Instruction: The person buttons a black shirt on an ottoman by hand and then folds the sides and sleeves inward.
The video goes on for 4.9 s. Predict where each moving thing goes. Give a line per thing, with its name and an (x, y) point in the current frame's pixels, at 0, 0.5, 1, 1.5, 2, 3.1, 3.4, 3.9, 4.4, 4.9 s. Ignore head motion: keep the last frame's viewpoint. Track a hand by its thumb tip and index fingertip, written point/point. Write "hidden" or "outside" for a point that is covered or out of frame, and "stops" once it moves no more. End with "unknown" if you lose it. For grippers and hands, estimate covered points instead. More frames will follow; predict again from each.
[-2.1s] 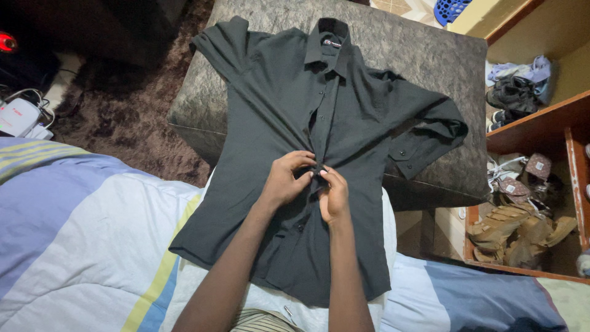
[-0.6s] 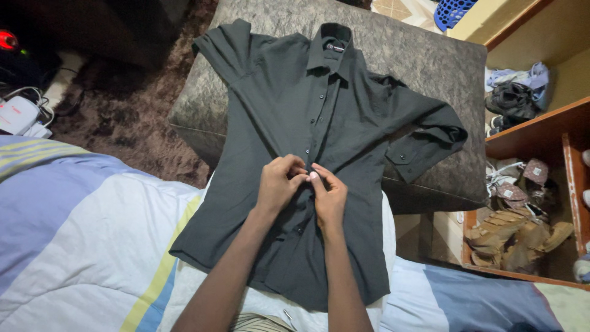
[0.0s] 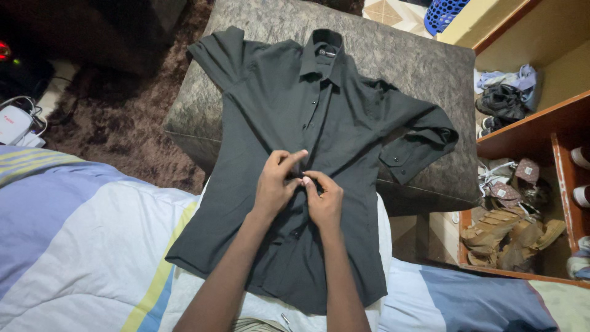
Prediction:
left hand: (301, 182)/(301, 156) (299, 182)/(296, 176) (298, 183)/(293, 177) (299, 186)/(295, 180) (300, 188)/(294, 181) (296, 179)/(302, 171) (299, 175)/(290, 168) (292, 189)/(293, 170) (295, 191)/(297, 183) (290, 187)/(284, 180)
right hand: (306, 179)/(307, 173) (304, 182)/(304, 176) (303, 185)/(304, 175) (306, 186)/(305, 179) (305, 187)/(305, 182) (301, 187)/(303, 183) (293, 194)/(300, 192) (293, 200)/(299, 191) (302, 178)/(302, 179) (299, 182)/(303, 177)

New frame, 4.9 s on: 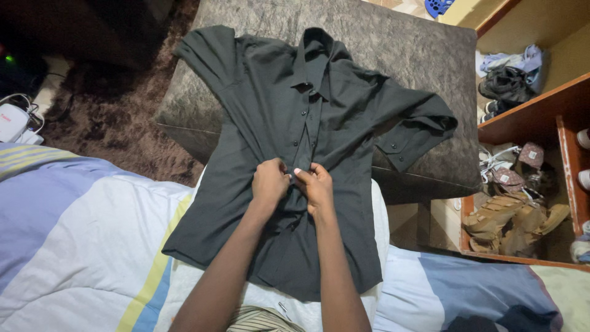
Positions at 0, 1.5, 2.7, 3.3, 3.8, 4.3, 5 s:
left hand: (289, 175)/(283, 169) (283, 163)/(281, 158) (289, 161)/(288, 156) (286, 163)/(283, 154) (285, 163)/(278, 161) (288, 158)/(281, 161) (288, 159)/(282, 162)

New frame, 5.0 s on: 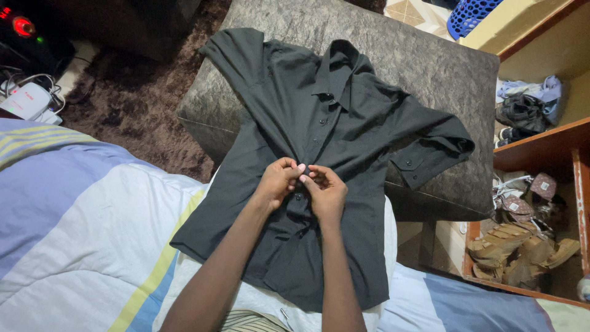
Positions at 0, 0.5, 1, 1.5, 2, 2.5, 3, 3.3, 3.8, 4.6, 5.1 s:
left hand: (303, 167)/(296, 169) (302, 167)/(293, 168) (305, 169)/(296, 168) (308, 168)/(295, 166) (311, 192)/(299, 181) (310, 195)/(296, 184) (310, 199)/(297, 185) (311, 197)/(299, 182) (310, 168)/(311, 161) (312, 172)/(310, 166) (305, 162)/(307, 161)
right hand: (302, 178)/(310, 168) (304, 178)/(308, 171) (313, 175)/(310, 171) (308, 184)/(306, 181) (314, 172)/(318, 170) (316, 176)/(325, 168) (316, 173)/(319, 175) (325, 174)/(317, 170) (317, 170)/(317, 170) (316, 173)/(312, 169) (322, 172)/(315, 169)

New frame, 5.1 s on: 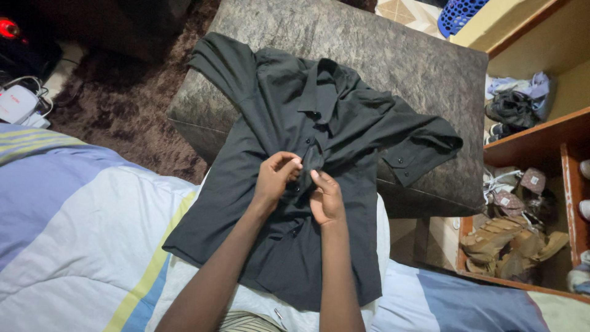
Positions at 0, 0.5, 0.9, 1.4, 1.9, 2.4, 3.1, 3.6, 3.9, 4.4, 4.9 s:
left hand: (296, 162)/(299, 161) (304, 166)/(305, 169) (295, 159)/(293, 158) (289, 167)/(290, 166) (295, 166)/(296, 163) (296, 168)/(297, 164) (294, 171)/(299, 167) (300, 172)/(311, 152) (297, 176)/(303, 166) (301, 175)/(302, 162) (306, 172)/(296, 164)
right hand: (314, 172)/(307, 169) (313, 173)/(307, 169) (318, 171)/(317, 169) (310, 172)/(314, 175) (299, 170)/(307, 170) (303, 171)/(307, 172) (301, 172)/(305, 167) (307, 174)/(307, 167) (305, 173)/(308, 169) (307, 173)/(310, 168) (298, 178)/(305, 174)

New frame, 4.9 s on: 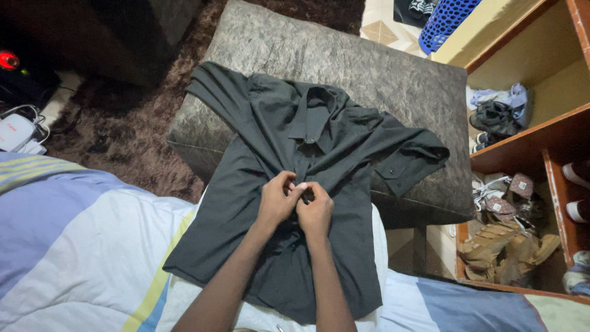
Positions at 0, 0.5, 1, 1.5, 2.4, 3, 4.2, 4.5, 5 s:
left hand: (304, 185)/(294, 177) (295, 196)/(281, 177) (302, 201)/(290, 191) (292, 204)/(293, 203) (286, 184)/(287, 179) (290, 182)/(287, 179) (292, 184)/(293, 178) (290, 180)/(290, 177) (294, 176)/(291, 174)
right hand: (297, 191)/(303, 187) (292, 225)/(300, 218) (307, 191)/(308, 187) (290, 182)/(304, 186) (309, 182)/(308, 180) (306, 182)/(306, 185) (298, 186)/(302, 181) (296, 185)/(298, 178) (293, 186)/(292, 179)

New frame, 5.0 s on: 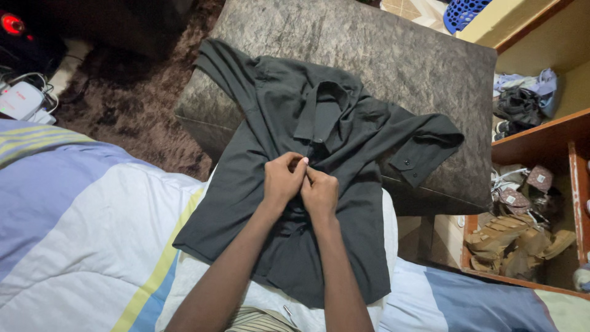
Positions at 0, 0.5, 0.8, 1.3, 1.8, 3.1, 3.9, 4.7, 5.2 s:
left hand: (304, 159)/(301, 157) (295, 159)/(293, 154) (297, 160)/(287, 154) (307, 164)/(298, 153) (305, 164)/(293, 153) (305, 153)/(306, 152) (306, 168)/(304, 162) (307, 173)/(302, 167) (310, 180)/(305, 167)
right hand: (302, 169)/(302, 162) (298, 176)/(298, 167) (305, 168)/(308, 163) (311, 168)/(315, 163) (311, 167)/(315, 158) (324, 167)/(330, 176) (315, 168)/(314, 165) (313, 165)/(310, 167) (313, 173)/(310, 174)

